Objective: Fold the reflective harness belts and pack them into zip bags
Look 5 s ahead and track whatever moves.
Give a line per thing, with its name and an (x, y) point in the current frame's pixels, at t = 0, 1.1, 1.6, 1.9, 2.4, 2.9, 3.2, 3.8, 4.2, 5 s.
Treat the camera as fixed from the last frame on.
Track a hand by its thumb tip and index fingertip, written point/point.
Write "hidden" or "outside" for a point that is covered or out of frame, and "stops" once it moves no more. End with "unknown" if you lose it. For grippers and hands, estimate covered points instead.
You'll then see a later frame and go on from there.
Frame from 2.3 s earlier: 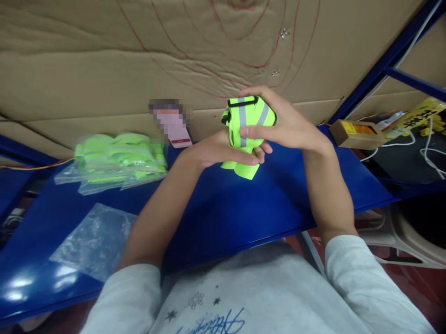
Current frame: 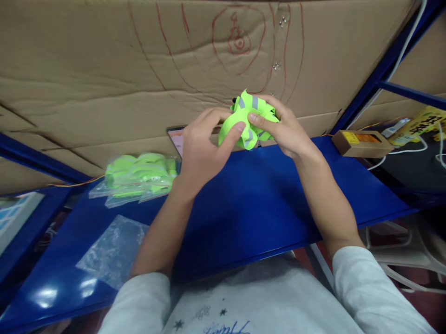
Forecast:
neon green reflective harness belt: (247, 121) (246, 110) (249, 110) (247, 113) (242, 119) (236, 118) (244, 106) (242, 121) (246, 129) (242, 128)
left hand: (247, 126)/(239, 127) (249, 134)/(231, 102) (252, 131)/(233, 120) (237, 122)/(220, 129) (216, 120)/(210, 128) (192, 107)/(176, 138) (223, 125)/(215, 133) (234, 113)/(217, 97) (258, 151)/(254, 129) (261, 149)/(259, 135)
right hand: (245, 115)/(244, 101) (255, 110)/(253, 101) (251, 119)/(250, 100) (251, 118)/(251, 103) (250, 123)/(250, 116) (241, 121)/(244, 117) (251, 107)/(250, 104) (250, 128)/(247, 106) (246, 139)/(240, 116) (246, 112)/(236, 118)

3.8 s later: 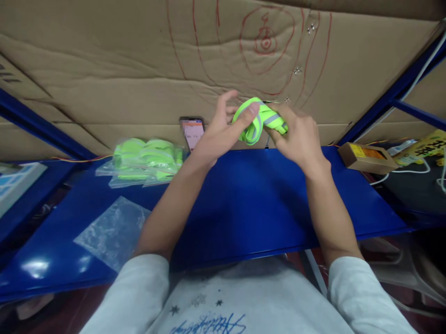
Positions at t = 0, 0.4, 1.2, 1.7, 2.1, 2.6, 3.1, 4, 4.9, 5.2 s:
neon green reflective harness belt: (259, 120) (263, 128) (258, 126) (247, 125) (264, 129) (244, 138) (295, 106) (255, 212) (257, 199) (255, 203)
clear plastic zip bag: (115, 232) (115, 232) (115, 232) (115, 232) (115, 232) (115, 232) (115, 232) (235, 196) (206, 180) (208, 175)
left hand: (255, 111)/(239, 93) (271, 151)/(268, 130) (275, 149)/(273, 135) (269, 148)/(270, 130) (278, 152)/(269, 117) (263, 158)/(263, 149) (229, 178)/(224, 157) (246, 205)/(245, 211) (235, 198)/(240, 185) (236, 202)/(240, 189)
right hand: (266, 128)/(265, 106) (262, 138)/(258, 115) (266, 111)/(252, 116) (253, 118)/(246, 112) (249, 167)/(245, 109) (238, 152)/(240, 128) (285, 121)/(280, 112) (255, 222)/(245, 198) (249, 200)/(249, 193) (249, 210)/(242, 184)

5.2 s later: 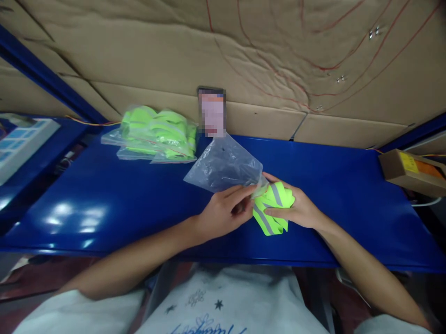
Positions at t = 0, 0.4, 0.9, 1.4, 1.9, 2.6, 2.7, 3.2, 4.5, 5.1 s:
neon green reflective harness belt: (272, 206) (272, 200) (269, 206) (270, 204) (265, 204) (264, 197) (264, 197) (263, 192) (271, 180) (258, 180)
clear plastic zip bag: (224, 166) (234, 155) (245, 165) (255, 166) (253, 163) (255, 164) (255, 161) (251, 152) (254, 160) (260, 150)
left hand: (251, 202)/(259, 189) (247, 198)/(253, 177) (249, 195)/(262, 179) (264, 211)/(277, 209) (259, 201)/(264, 197) (255, 200)/(258, 193) (254, 199)/(260, 194) (257, 203)/(258, 206) (250, 192)/(253, 194) (261, 189)/(250, 170)
right hand: (264, 213)/(259, 180) (265, 202)/(266, 182) (260, 209)/(266, 191) (263, 203)/(269, 191) (259, 204)/(269, 191) (255, 196)/(265, 181) (258, 193)/(265, 180) (258, 190)/(266, 182) (280, 171)/(275, 174) (266, 184)/(273, 166)

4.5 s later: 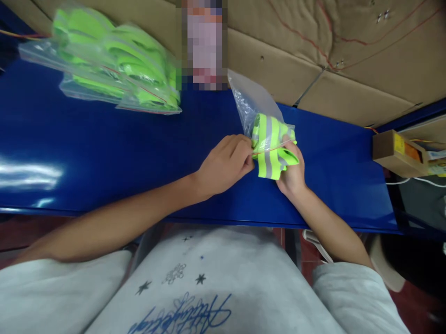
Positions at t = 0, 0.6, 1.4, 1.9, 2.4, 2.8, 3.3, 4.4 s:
neon green reflective harness belt: (272, 147) (259, 144) (258, 141) (258, 149) (252, 146) (252, 133) (255, 142) (262, 145)
clear plastic zip bag: (260, 114) (266, 103) (272, 110) (282, 120) (271, 133) (264, 108) (264, 120) (253, 128)
left hand: (248, 156)/(252, 158) (261, 154)/(249, 133) (253, 144)/(245, 136) (260, 153)/(250, 140) (250, 147)/(242, 139) (253, 135)/(236, 129) (249, 140)/(240, 140) (251, 148)/(238, 151)
right hand: (284, 136)/(276, 141) (268, 148)/(277, 130) (287, 152)/(287, 142) (283, 159)/(284, 157) (272, 164)/(272, 168) (258, 166)/(268, 145) (244, 172)/(254, 141) (262, 156)/(268, 142)

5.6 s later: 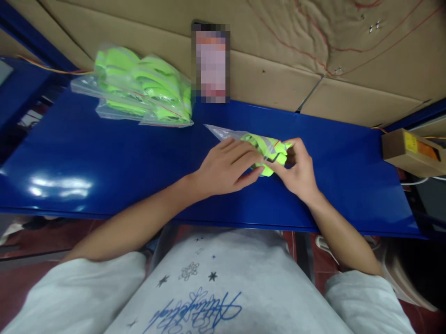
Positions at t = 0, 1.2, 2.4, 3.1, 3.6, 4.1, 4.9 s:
neon green reflective harness belt: (268, 153) (268, 175) (259, 174) (255, 179) (243, 197) (238, 196) (237, 192)
clear plastic zip bag: (244, 142) (265, 178) (248, 182) (246, 188) (248, 198) (248, 196) (241, 183)
left hand: (261, 171)/(260, 160) (270, 198)/(266, 161) (272, 182)/(259, 164) (262, 180)/(259, 170) (268, 193)/(265, 183) (269, 185)/(262, 180) (255, 172)/(255, 173)
right hand: (265, 163)/(281, 152) (271, 184)/(274, 160) (255, 189)/(258, 168) (259, 194)/(258, 161) (259, 202)/(266, 181) unknown

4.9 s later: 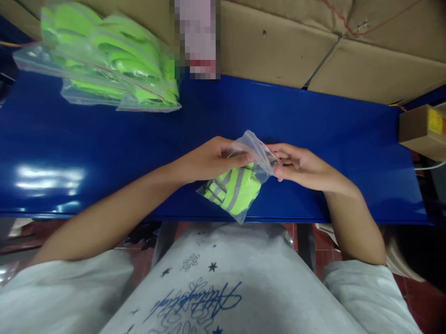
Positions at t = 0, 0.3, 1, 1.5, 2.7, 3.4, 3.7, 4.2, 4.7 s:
neon green reflective harness belt: (236, 187) (234, 177) (234, 171) (237, 171) (239, 175) (236, 185) (235, 191) (238, 194) (236, 183)
clear plastic zip bag: (239, 177) (237, 166) (239, 156) (241, 157) (242, 165) (239, 177) (239, 182) (239, 185) (238, 176)
left hand: (256, 164)/(255, 165) (254, 133)/(254, 142) (247, 125)/(246, 133) (240, 114)/(243, 122) (245, 128)/(239, 129) (253, 147)/(243, 147) (255, 154)/(250, 151) (258, 156)/(254, 155) (252, 144)/(246, 144)
right hand: (276, 168)/(265, 151) (273, 165)/(272, 143) (273, 154)/(275, 150) (285, 145)/(287, 144) (279, 148)/(280, 144) (267, 155)/(267, 153) (264, 157)/(265, 158) (260, 158)/(260, 158) (270, 154)/(272, 148)

